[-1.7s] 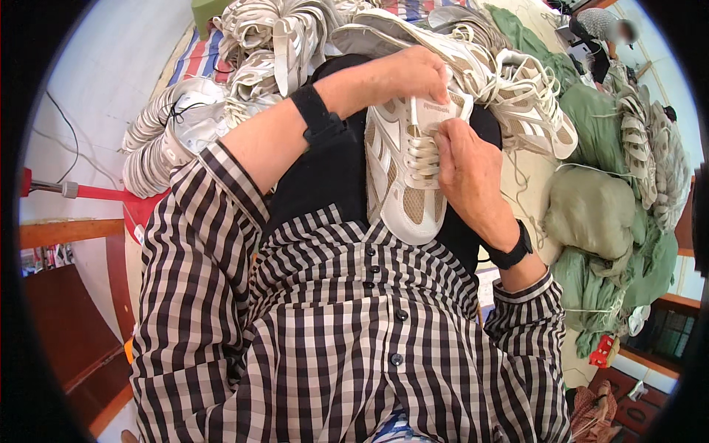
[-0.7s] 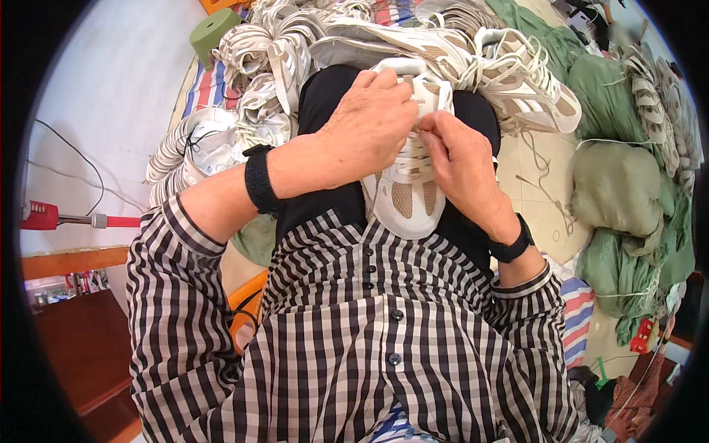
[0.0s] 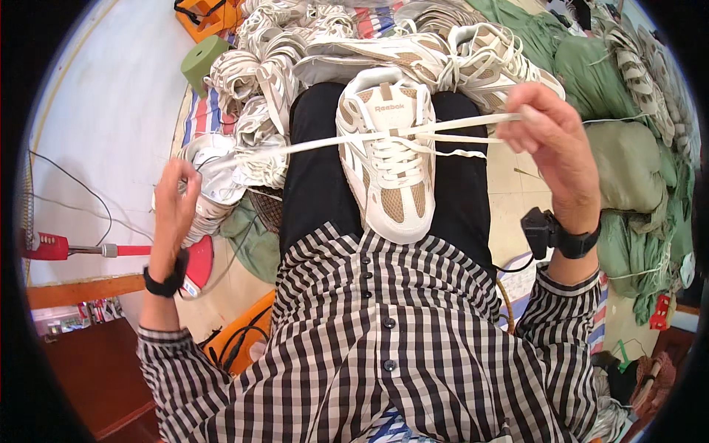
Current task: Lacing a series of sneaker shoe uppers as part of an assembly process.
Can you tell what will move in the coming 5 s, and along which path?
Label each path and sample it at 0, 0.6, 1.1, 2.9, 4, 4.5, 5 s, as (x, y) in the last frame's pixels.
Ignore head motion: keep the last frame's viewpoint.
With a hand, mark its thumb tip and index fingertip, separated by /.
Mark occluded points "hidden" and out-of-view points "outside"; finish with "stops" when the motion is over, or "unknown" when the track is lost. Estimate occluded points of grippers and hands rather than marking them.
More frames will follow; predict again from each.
white shoelace: (394, 135) (394, 137) (395, 138) (529, 231) (399, 154) (403, 144) (401, 153)
left hand: (194, 179)/(189, 179) (346, 166)/(348, 149) (207, 176)/(215, 160) (307, 221)/(342, 189) (385, 212)/(395, 214) (381, 143)/(377, 139) (372, 142)/(370, 136)
right hand: (529, 107)/(510, 104) (454, 118)/(439, 123) (416, 115)/(414, 123) unknown

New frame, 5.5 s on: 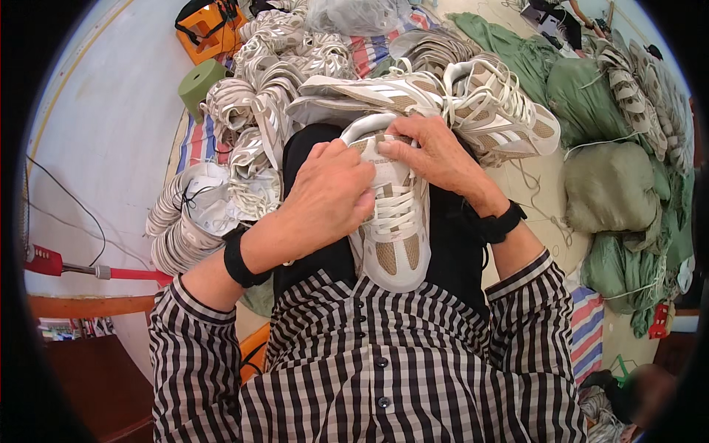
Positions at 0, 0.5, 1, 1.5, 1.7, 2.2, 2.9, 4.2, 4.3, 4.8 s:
left hand: (362, 191)/(359, 186) (363, 179)/(372, 174) (367, 182)/(363, 181) (376, 184)/(373, 183) (369, 186)/(367, 181) (384, 185)/(383, 178) (382, 187)/(381, 182) (383, 188)/(384, 180) (384, 189)/(384, 180) (368, 184)/(365, 179)
right hand: (384, 147)/(395, 141) (381, 142)/(391, 138) (382, 143)/(394, 136) (387, 144)/(389, 133) (406, 151)/(412, 134) (416, 184)/(417, 174) (422, 186)/(417, 175) (414, 179)/(422, 169) (410, 178)/(421, 174) (488, 164)/(497, 169)

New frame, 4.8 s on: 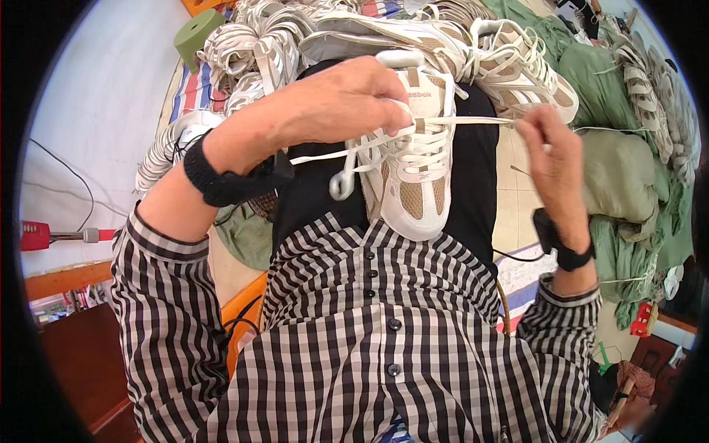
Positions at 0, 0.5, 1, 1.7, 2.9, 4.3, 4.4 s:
white shoelace: (422, 131) (429, 130) (408, 127) (424, 130) stops
left hand: (396, 120)/(391, 116) (412, 162)/(405, 149) (349, 145)/(352, 124) (402, 125)/(403, 103) (401, 130)/(389, 122) (405, 120)/(392, 119) (405, 119)/(393, 119)
right hand: (520, 121)/(528, 127) (658, 218)/(657, 221) (643, 233)/(643, 238) (465, 143)/(466, 135) (468, 82)/(457, 62) (546, 121)/(544, 107) (542, 118)/(540, 105)

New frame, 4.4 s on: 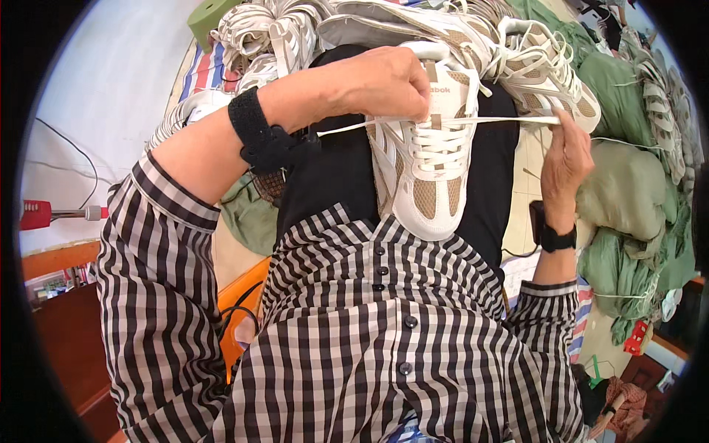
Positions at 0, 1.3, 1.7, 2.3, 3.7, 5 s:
left hand: (420, 113)/(407, 112) (411, 129)/(404, 131) (409, 132)/(401, 132) (418, 131)/(405, 134) (416, 121)/(403, 112) (326, 128)/(314, 134)
right hand: (558, 122)/(557, 108) (464, 142)/(463, 130) (466, 151)/(474, 138) (464, 139)/(467, 150) (500, 121)/(498, 111) (539, 124)/(536, 121)

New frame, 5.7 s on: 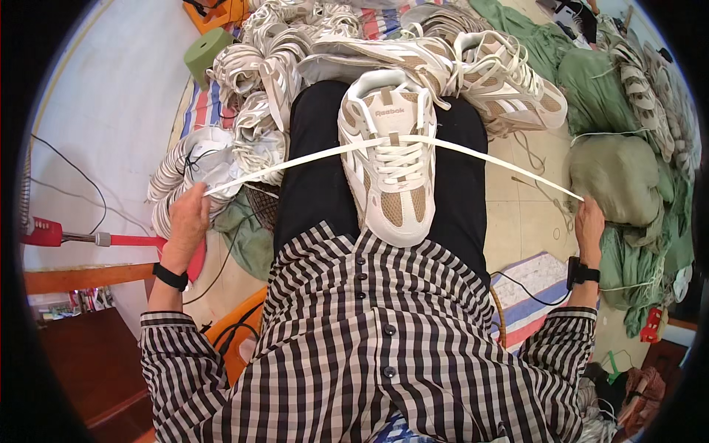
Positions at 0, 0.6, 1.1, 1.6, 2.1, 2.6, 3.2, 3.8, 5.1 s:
white shoelace: (397, 143) (393, 140) (387, 140) (396, 143) (396, 144) (398, 145) (398, 143) (398, 144) (398, 162)
left hand: (206, 197)/(204, 188) (175, 240)/(175, 242) (185, 227)/(182, 226) (306, 154)/(320, 147) (356, 139)/(360, 130) (355, 146)/(358, 136) (356, 143)/(364, 135) (352, 145)/(374, 122) (381, 138)/(369, 134)
right hand: (584, 203)/(584, 201) (588, 236)/(585, 234) (547, 193)/(545, 181) (432, 130)/(433, 129) (436, 132)/(439, 133) (431, 133)/(436, 136) (432, 133)/(438, 136) (460, 125)/(453, 114) (422, 127)/(424, 125)

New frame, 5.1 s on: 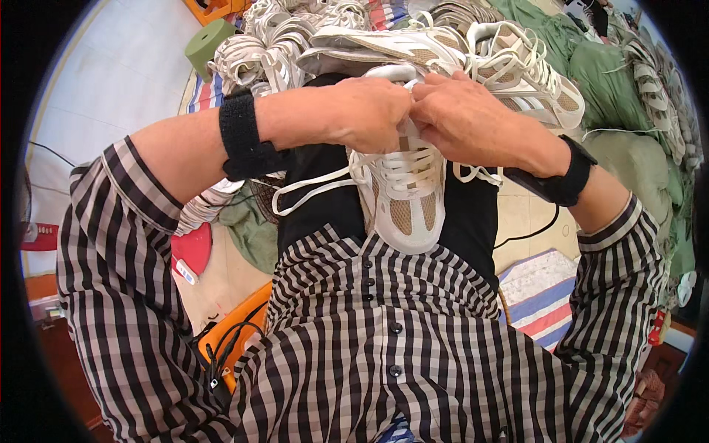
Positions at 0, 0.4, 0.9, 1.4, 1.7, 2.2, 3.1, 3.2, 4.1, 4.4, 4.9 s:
white shoelace: (407, 162) (419, 158) (456, 303) (403, 139) (417, 139) (419, 136) (403, 139) (403, 136) (402, 138) (407, 136) (409, 132)
left hand: (389, 136)/(375, 132) (399, 156)/(396, 150) (463, 380)/(489, 370) (600, 40)/(600, 23) (401, 131)/(397, 123) (397, 130)/(390, 125) (266, 160)/(270, 151) (238, 158)/(241, 150) (371, 157)/(366, 151) (371, 162)/(371, 159) (357, 140)/(361, 122)
right hand: (432, 125)/(434, 123) (426, 106)/(432, 98) (147, 252)/(164, 239) (451, 172)/(447, 148) (472, 146)/(473, 144) (502, 127)/(503, 116) (447, 134)/(445, 142) (446, 131)/(449, 139) (429, 129)/(430, 121) (482, 113)/(483, 104) (595, 113)/(594, 113)

